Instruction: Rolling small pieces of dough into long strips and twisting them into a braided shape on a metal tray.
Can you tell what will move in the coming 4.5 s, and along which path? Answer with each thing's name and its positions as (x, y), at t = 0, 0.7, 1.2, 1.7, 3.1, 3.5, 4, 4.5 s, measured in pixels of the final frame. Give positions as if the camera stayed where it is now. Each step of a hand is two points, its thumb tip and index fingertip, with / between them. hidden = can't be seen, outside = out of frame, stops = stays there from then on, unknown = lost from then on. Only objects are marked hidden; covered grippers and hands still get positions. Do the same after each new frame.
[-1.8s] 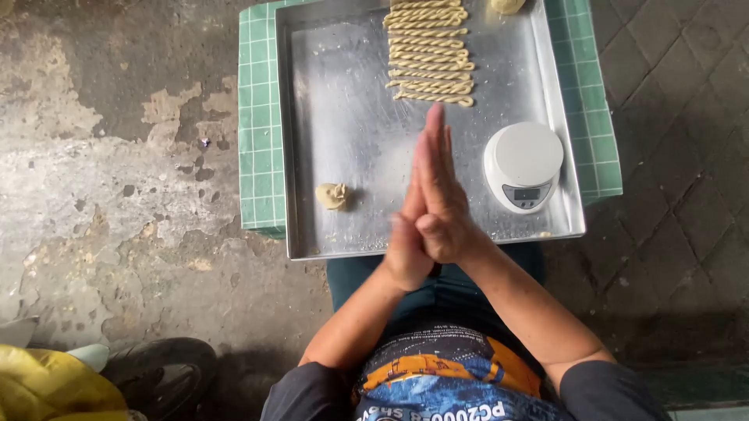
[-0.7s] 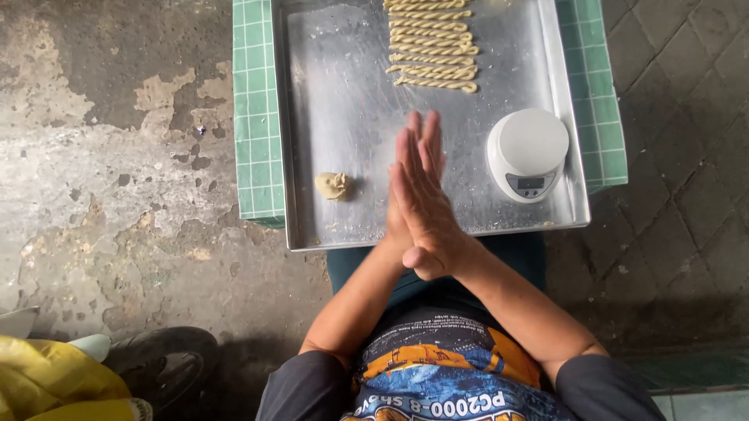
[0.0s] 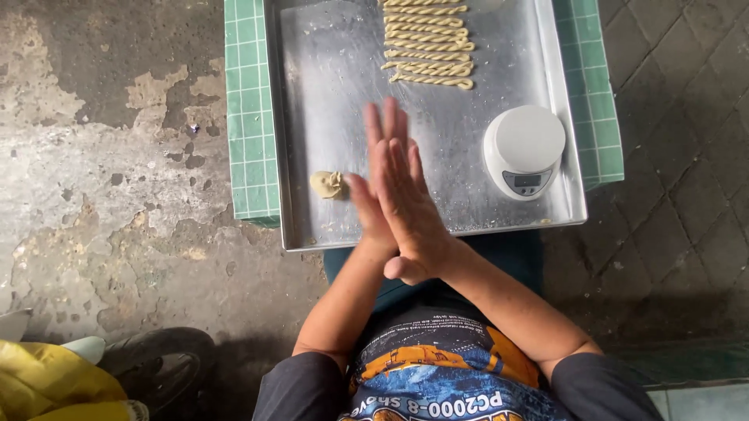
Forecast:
small dough piece / strip: hidden hidden hidden hidden hidden (462, 217) (465, 223) (469, 231)
left hand: (342, 178)/(371, 106) (360, 199)/(394, 117) (355, 192)/(382, 110) (377, 180)/(393, 107) (436, 211)/(443, 142) (419, 185)/(431, 127) (424, 180)/(437, 117) (411, 207)/(430, 135)
right hand: (389, 284)/(376, 167) (408, 215)/(443, 147) (453, 254)/(453, 127) (419, 232)/(451, 156) (448, 266)/(423, 180) (500, 210)/(478, 121) (489, 251)/(454, 158) (505, 241)/(493, 139)

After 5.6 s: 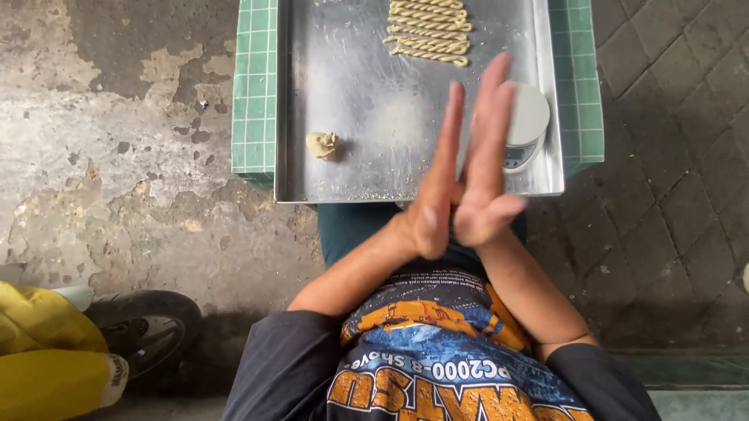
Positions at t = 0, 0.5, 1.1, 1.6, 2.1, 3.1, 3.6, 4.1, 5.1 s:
small dough piece / strip: (458, 192) (433, 182) (446, 183) hidden hidden hidden hidden hidden (403, 142)
left hand: (407, 197)/(447, 94) (388, 164)/(409, 64) (403, 173)/(431, 71) (441, 208)/(463, 107) (424, 165)/(439, 74) (407, 168)/(436, 96) (404, 140)/(430, 75) (413, 116)/(438, 64) (409, 150)/(397, 143)
right hand: (513, 210)/(513, 87) (485, 193)/(488, 93) (494, 186)/(498, 88) (536, 163)/(540, 70) (492, 176)/(495, 87) (464, 174)/(466, 82) (468, 155)/(468, 72) (461, 154)/(461, 73) (461, 166)/(461, 149)

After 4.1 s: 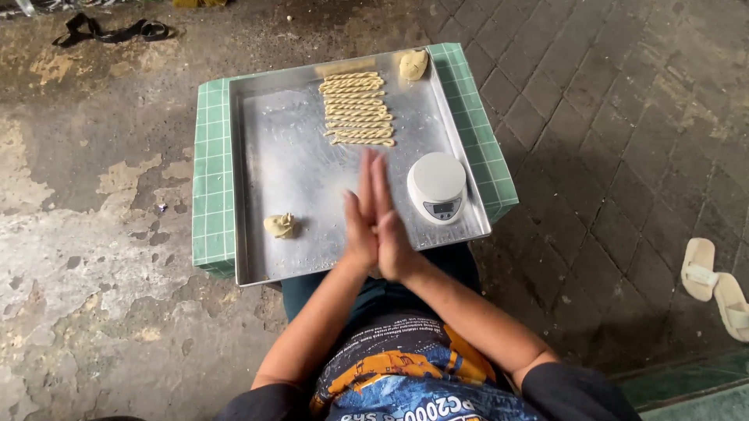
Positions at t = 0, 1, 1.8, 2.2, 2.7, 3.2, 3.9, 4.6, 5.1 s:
small dough piece / strip: hidden (351, 216) (344, 208) (345, 200) (346, 191) (361, 187) (350, 220) stops
left hand: (350, 193)/(364, 152) (358, 222)/(347, 218) (386, 228)/(363, 202) (387, 208)/(372, 178) (387, 215)/(368, 187) (347, 189)/(358, 186) (376, 254)/(364, 230) (401, 185)/(388, 156) (375, 275)/(369, 237)
right hand: (390, 217)/(379, 157) (403, 228)/(400, 214) stops

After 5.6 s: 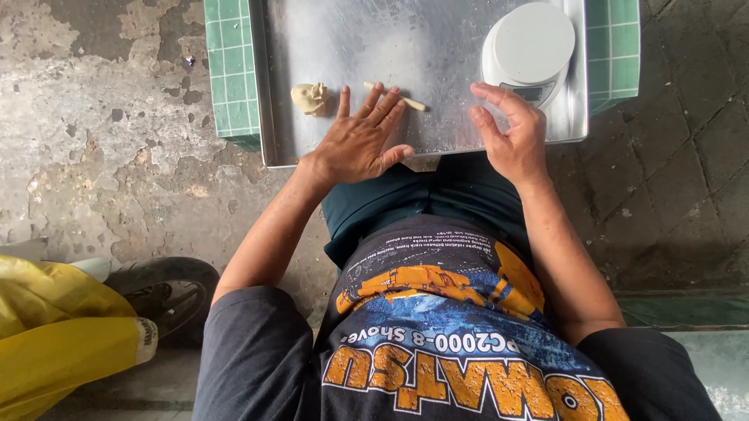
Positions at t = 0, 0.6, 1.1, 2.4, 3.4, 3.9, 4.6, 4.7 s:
small dough piece / strip: (394, 96) (420, 57) (396, 99) (406, 66) (403, 74) (416, 67) (395, 88) (399, 82)
left hand: (416, 154)/(403, 104) (444, 70)/(435, 18) (407, 152)/(401, 102) (451, 115)/(455, 56) (433, 115)/(425, 58) (442, 94)/(438, 38) (409, 137)/(392, 85) (410, 126)/(398, 72)

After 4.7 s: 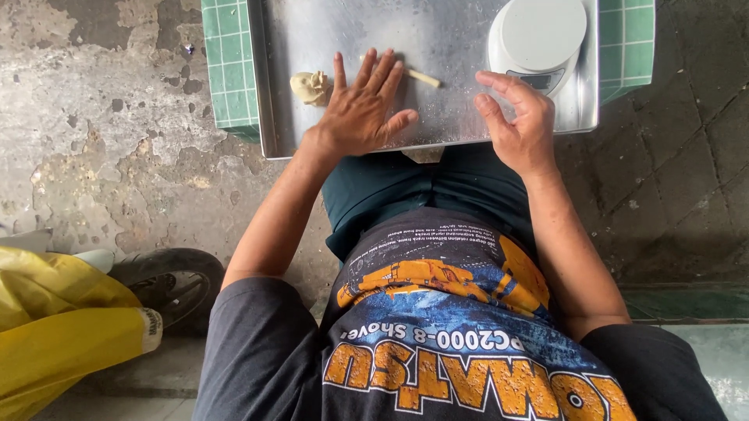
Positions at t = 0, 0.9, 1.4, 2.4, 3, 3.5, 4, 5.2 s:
small dough piece / strip: (403, 70) (395, 84) (391, 81) (415, 39) (408, 60) (402, 78) (396, 89) (405, 74)
rough lump of dough: (309, 87) (309, 87) (309, 87) (309, 87) (309, 87) (309, 87) (309, 87) (315, 62)
left hand: (413, 116)/(401, 60) (399, 143)/(396, 79) (436, 158)/(431, 98) (456, 111)/(447, 58) (491, 55)/outside (424, 154)/(414, 100) (429, 162)/(423, 106) (319, 84)/(319, 50)
right hand: (480, 95)/(479, 77) (477, 97)/(478, 79) (479, 94)/(479, 77) (485, 92)/(483, 73) (487, 91)/(486, 73) (488, 92)/(485, 73) (488, 95)/(485, 76) (449, 64)/(446, 58)

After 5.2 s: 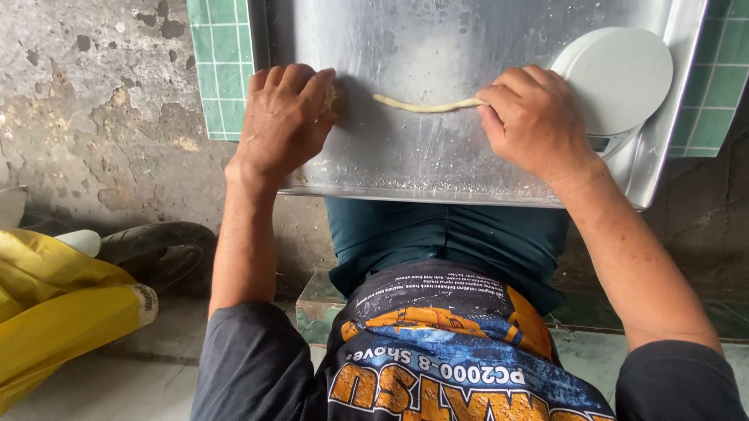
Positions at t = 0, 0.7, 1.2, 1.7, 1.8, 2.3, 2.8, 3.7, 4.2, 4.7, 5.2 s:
small dough piece / strip: (431, 109) (432, 110) (430, 112) (428, 107) (429, 104) (424, 108) (430, 102) (428, 97) (428, 89) (434, 82) (435, 81)
left hand: (328, 113)/(330, 75) (377, 27)/outside (398, 155)/(398, 110) (422, 171)/(410, 112) (423, 164)/(410, 106) (418, 180)/(404, 119) (420, 166)/(406, 106) (432, 170)/(420, 111) (422, 151)/(416, 94) (414, 143)/(406, 82) (410, 143)/(404, 82)
right hand: (485, 104)/(483, 99) (483, 124)/(486, 99) (444, 179)/(458, 127) (430, 177)/(447, 117) (432, 174)/(448, 113) (436, 181)/(449, 120) (436, 168)/(447, 113) (420, 176)/(422, 116) (424, 163)/(428, 101) (430, 149)/(452, 79) (436, 144)/(466, 73)

